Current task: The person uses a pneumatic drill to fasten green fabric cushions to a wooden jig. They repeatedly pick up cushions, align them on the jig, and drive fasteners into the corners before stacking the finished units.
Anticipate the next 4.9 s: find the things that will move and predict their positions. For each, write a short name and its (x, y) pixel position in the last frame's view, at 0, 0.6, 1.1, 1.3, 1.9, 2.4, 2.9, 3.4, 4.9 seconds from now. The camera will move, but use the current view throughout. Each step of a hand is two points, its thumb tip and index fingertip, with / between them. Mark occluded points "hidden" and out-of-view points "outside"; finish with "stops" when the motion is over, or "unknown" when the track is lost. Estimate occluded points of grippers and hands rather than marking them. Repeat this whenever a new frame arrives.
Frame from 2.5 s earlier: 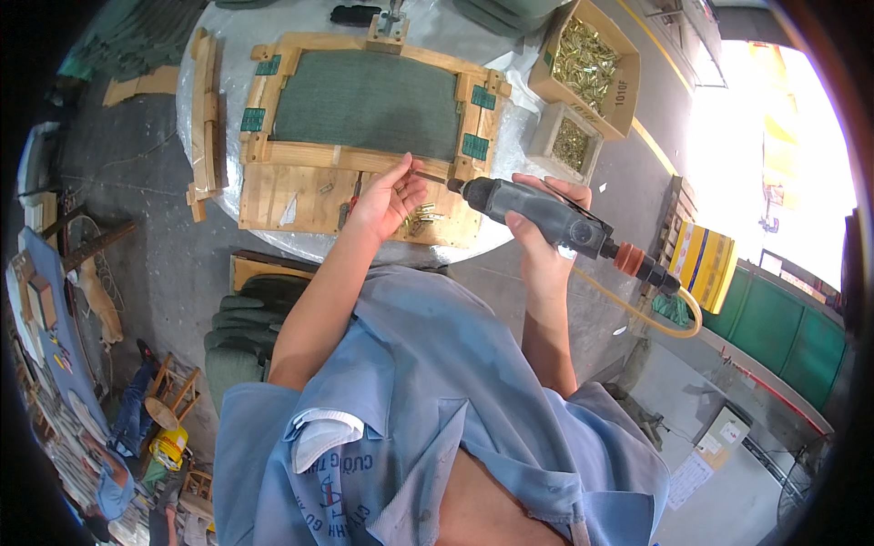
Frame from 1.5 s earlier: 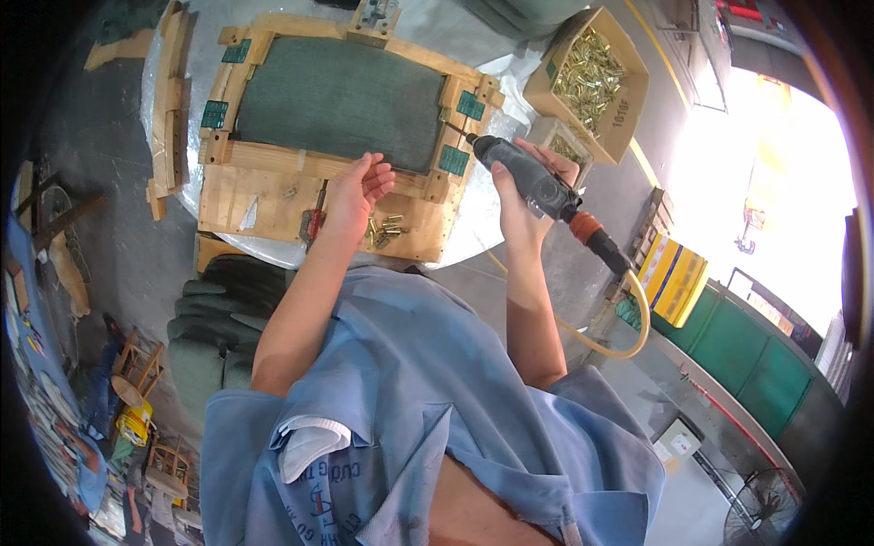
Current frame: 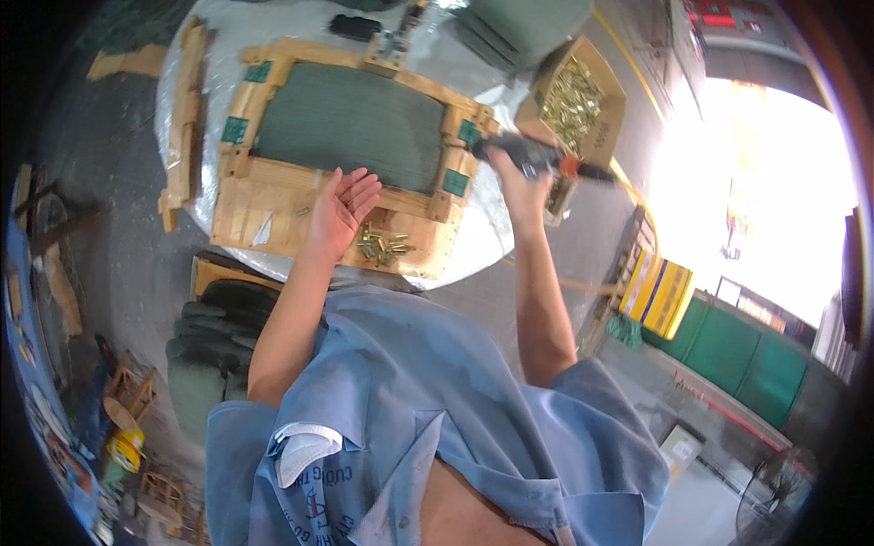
grey pneumatic drill: (533, 156) (466, 256) (439, 262) (427, 259) (392, 195) (332, 82) (319, 74) (308, 72) (343, 181)
left hand: (338, 169)/(362, 170) (307, 169)/(349, 164) (311, 192)/(324, 197) (307, 193)/(318, 198) (292, 163)/(305, 161) (273, 126)/(285, 107) (275, 125)/(284, 107) (276, 129)/(285, 106) (221, 163)/(241, 143)
right hand: (491, 151)/(520, 137) (411, 254)/(457, 213) (385, 256)/(436, 214) (373, 253)/(423, 212) (335, 191)/(378, 146) (283, 97)/(316, 55) (274, 92)/(298, 54) (266, 92)/(291, 52) (288, 193)/(321, 137)

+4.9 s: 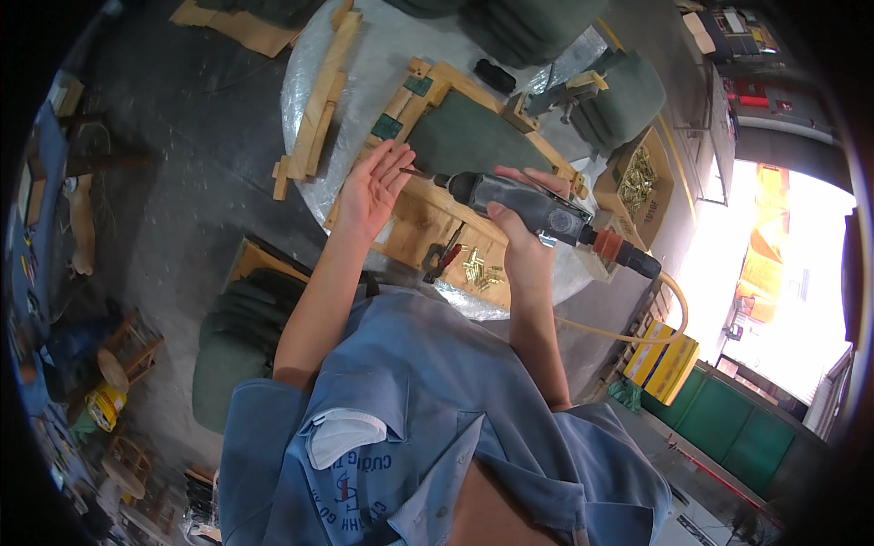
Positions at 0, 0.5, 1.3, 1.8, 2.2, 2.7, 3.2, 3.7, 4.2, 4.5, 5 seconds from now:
grey pneumatic drill: (544, 213) (539, 242) (552, 243) (562, 206) (548, 121) (530, 99) (519, 88) (513, 88) (558, 131) (576, 157) (589, 185)
left hand: (375, 152)/(392, 142) (392, 163)/(410, 154) (408, 181)/(401, 161) (417, 153)/(398, 127) (413, 136)/(390, 110) (412, 137)/(392, 110) (412, 137)/(392, 109) (414, 137)/(393, 109) (430, 139)/(417, 116) (434, 149)/(435, 141) (437, 163)/(437, 158)
right hand: (491, 206)/(531, 174) (489, 234)/(530, 200) (510, 234)/(546, 207) (549, 198)/(558, 180) (506, 115)/(538, 96) (479, 104)/(505, 74) (470, 96)/(495, 68) (466, 97)/(488, 66) (506, 130)/(541, 99) (534, 155)/(562, 122) (553, 181)/(579, 149)

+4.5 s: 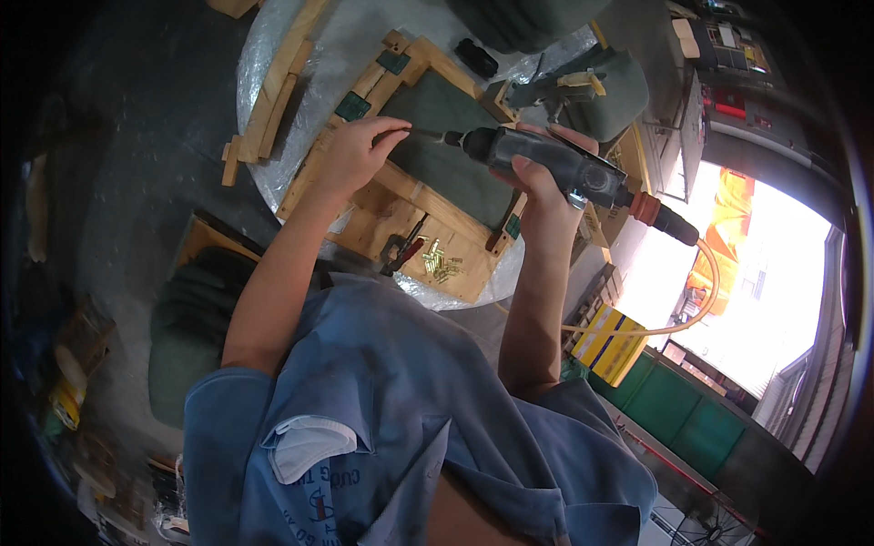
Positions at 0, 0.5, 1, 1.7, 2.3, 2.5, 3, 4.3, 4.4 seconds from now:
grey pneumatic drill: (567, 169) (577, 201) (578, 205) (578, 202) (518, 90) (505, 78) (501, 71) (448, 53) (453, 55)
left hand: (404, 135)/(405, 125) (406, 151)/(405, 145) (398, 157)/(403, 155) (400, 144)/(402, 139) (393, 105)/(358, 85) stops
right hand: (522, 162)/(556, 127) (539, 192)/(570, 158) (543, 197)/(569, 164) (544, 201)/(564, 171) (457, 90)/(491, 60) (448, 84)/(482, 51) (445, 78)/(479, 45) (419, 58)/(433, 40) (420, 52)/(436, 38)

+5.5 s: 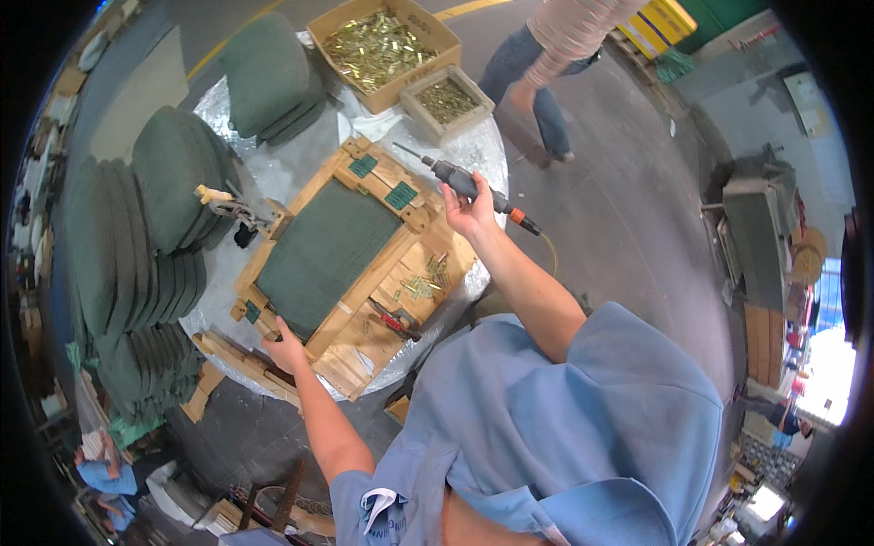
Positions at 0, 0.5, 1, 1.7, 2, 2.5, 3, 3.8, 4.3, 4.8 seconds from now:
grey pneumatic drill: (472, 187) (448, 171) stops
green fabric cushion: (325, 255) (325, 255) (325, 255) (325, 255) (325, 255) (325, 255) (325, 255) (334, 253) (324, 257) (299, 211)
left hand: (278, 317)/(265, 338) (286, 326)/(274, 346) (287, 326)/(276, 346) (289, 315)/(278, 337) (290, 315)/(276, 332) (284, 256)/(245, 251) (331, 311)/(299, 297) (363, 344)/(347, 327) (341, 344)/(311, 317) (322, 333)/(311, 309)
right hand: (474, 171)/(458, 176) (441, 197)/(433, 197) (433, 232)/(434, 218) (383, 306)/(383, 289) (391, 322)/(396, 323) (471, 330)/(473, 329) (420, 307)/(421, 297) (356, 257)/(385, 263) (328, 251)/(342, 251) (283, 390)/(264, 322)

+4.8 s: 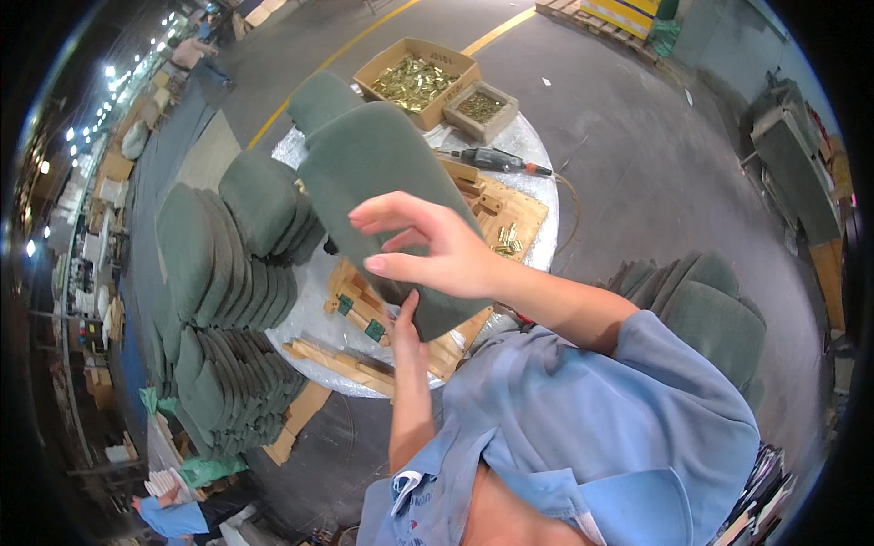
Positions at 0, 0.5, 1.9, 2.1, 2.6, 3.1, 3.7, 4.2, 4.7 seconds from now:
green fabric cushion: (382, 191) (395, 157) hidden hidden hidden hidden hidden hidden hidden
green fabric cushion: (257, 198) (257, 198) (257, 198) (257, 198) (257, 198) (248, 176) (239, 172) (221, 375) outside
left hand: (411, 291)/(399, 277) (436, 253)/(415, 233) (402, 299)/(401, 297) (383, 288)/(375, 288) (482, 426)/(480, 427) (542, 407)/(548, 409) (513, 425)/(517, 425) (354, 505)/(344, 489) (482, 509)/(467, 481)
right hand: (378, 264)/(366, 209) (531, 232)/(500, 217) (480, 235)/(477, 238) (494, 274)/(491, 280) (284, 203)/(302, 208) (266, 173)/(272, 179) (286, 149)/(287, 147) (356, 320)/(318, 283) (525, 503)/(498, 518)

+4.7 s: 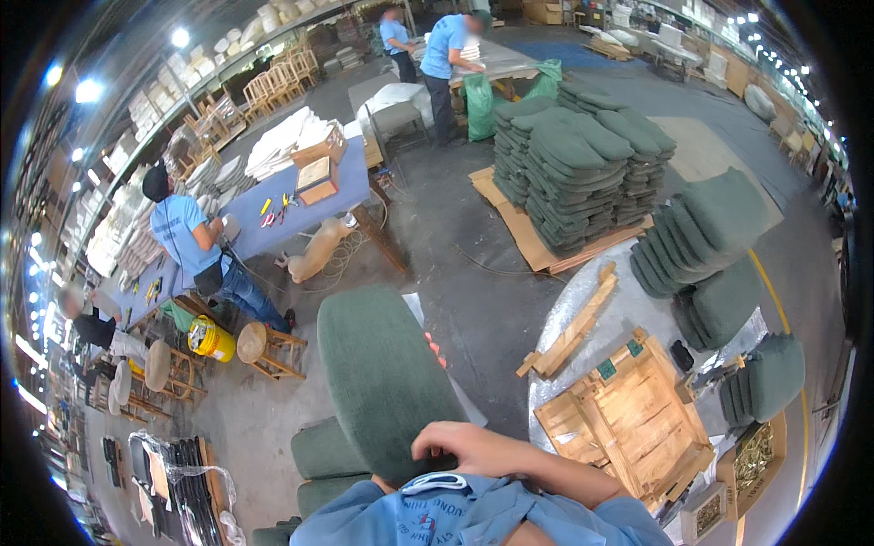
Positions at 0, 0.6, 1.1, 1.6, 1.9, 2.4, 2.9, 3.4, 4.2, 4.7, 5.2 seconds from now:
green fabric cushion: (389, 382) (550, 462) (651, 472) (664, 432) (661, 426) (659, 420) (656, 416) (666, 410) (658, 415) stops
left hand: (410, 397)/(439, 392) (468, 419)/(494, 430) (610, 398)/(605, 393) (599, 378)/(594, 356) (596, 368)/(590, 358) (599, 363)/(588, 349) (674, 487)/(683, 477) (668, 478)/(678, 461) (659, 467)/(665, 459) (613, 368)/(603, 352) (626, 380)/(617, 361)
right hand: (431, 467)/(427, 437) (654, 444)/(647, 434) (638, 541)/(641, 533) (678, 499)/(671, 490) (674, 495)/(665, 486) (674, 480)/(665, 481) (684, 471)/(680, 474) (679, 481)/(669, 484) (701, 452)/(693, 463) (680, 414)/(682, 418) (684, 416)/(686, 421)

